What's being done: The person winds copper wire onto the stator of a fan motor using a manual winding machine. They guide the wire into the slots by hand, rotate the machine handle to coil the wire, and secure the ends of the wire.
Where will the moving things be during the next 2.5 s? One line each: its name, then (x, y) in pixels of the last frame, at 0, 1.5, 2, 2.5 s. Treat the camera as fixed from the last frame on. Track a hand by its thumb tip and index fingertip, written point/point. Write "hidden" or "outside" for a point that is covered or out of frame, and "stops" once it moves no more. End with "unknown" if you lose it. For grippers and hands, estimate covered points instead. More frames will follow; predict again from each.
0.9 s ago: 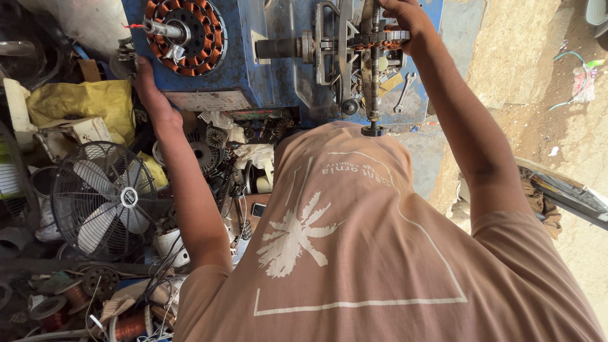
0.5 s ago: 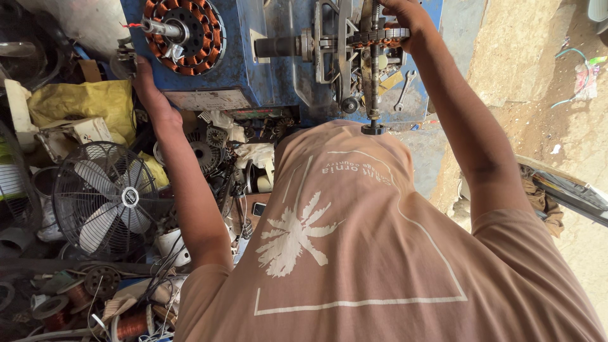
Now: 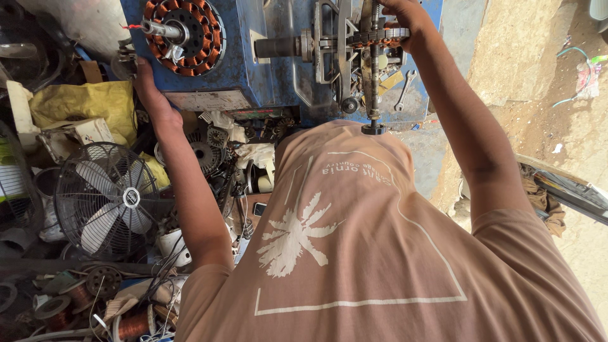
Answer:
right hand: (383, 2)/(384, 7) (371, 11)/outside stops

